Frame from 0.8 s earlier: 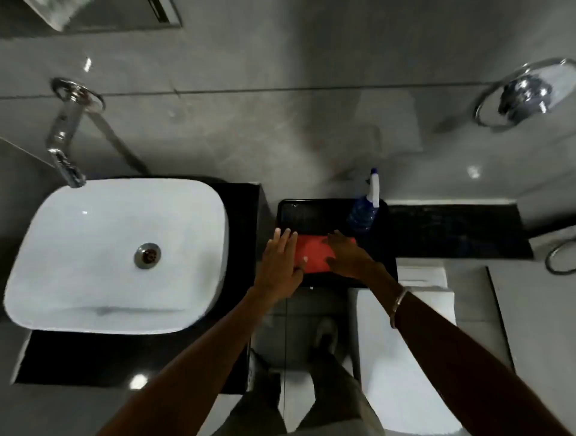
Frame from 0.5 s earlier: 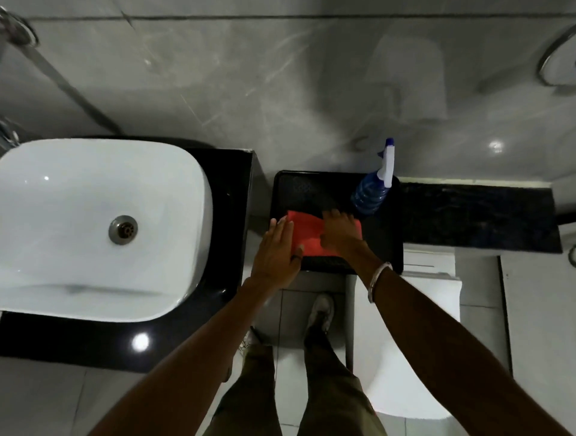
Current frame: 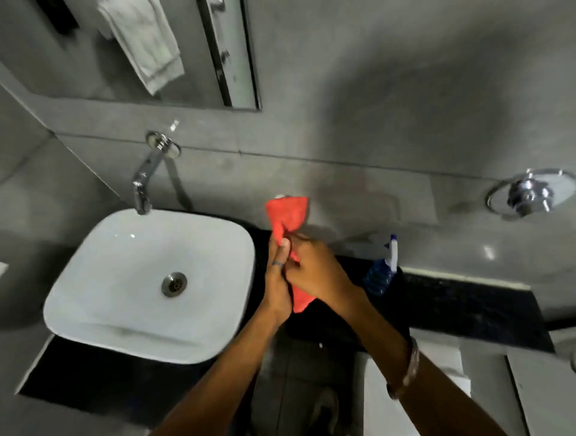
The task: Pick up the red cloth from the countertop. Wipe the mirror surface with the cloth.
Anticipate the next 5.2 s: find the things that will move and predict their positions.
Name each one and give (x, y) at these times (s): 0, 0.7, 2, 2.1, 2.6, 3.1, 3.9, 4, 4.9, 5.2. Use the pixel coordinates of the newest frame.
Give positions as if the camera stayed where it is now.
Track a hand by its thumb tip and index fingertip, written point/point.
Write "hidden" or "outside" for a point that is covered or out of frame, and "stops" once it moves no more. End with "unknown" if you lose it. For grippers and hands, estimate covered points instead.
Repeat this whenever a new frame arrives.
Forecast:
red cloth: (290, 247) outside hidden hidden hidden hidden outside outside outside hidden

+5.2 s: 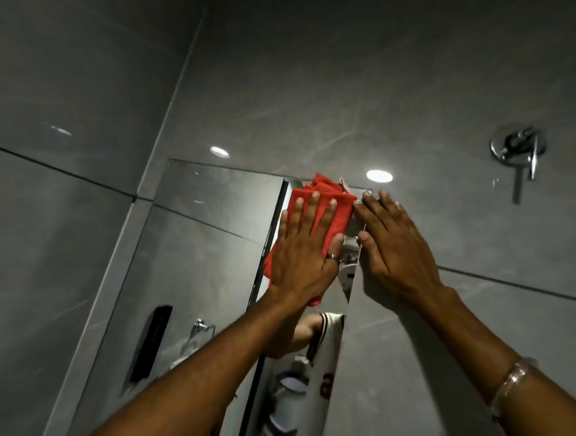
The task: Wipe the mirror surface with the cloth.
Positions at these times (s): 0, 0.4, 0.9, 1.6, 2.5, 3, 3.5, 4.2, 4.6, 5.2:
red cloth: (313, 234) (291, 209) (226, 195) (177, 185) (111, 372) (125, 430) outside (343, 253) (343, 220) outside
left hand: (338, 239)/(328, 202) (314, 206)/(306, 169) (243, 190)/(234, 158) (188, 178)/(175, 151) (123, 384)/(113, 350) outside/(126, 411) outside (376, 258)/(359, 219) (370, 238)/(356, 195) outside
right hand: (363, 231)/(361, 198) (333, 183)/(319, 155) (272, 163)/(261, 145) (212, 155)/(209, 136) (152, 334)/(154, 296) (201, 417)/(195, 371) (329, 427)/(326, 376) (381, 256)/(390, 218) (369, 266)/(376, 226) outside

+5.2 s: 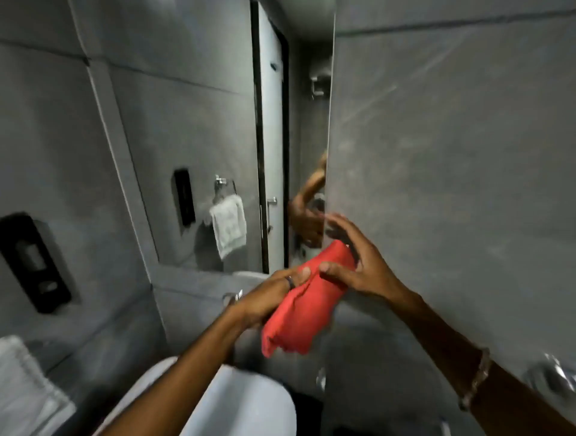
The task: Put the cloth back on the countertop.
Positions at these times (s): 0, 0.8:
red cloth: (308, 301) outside
left hand: (307, 271)/(321, 272) outside
right hand: (316, 265)/(320, 222) outside

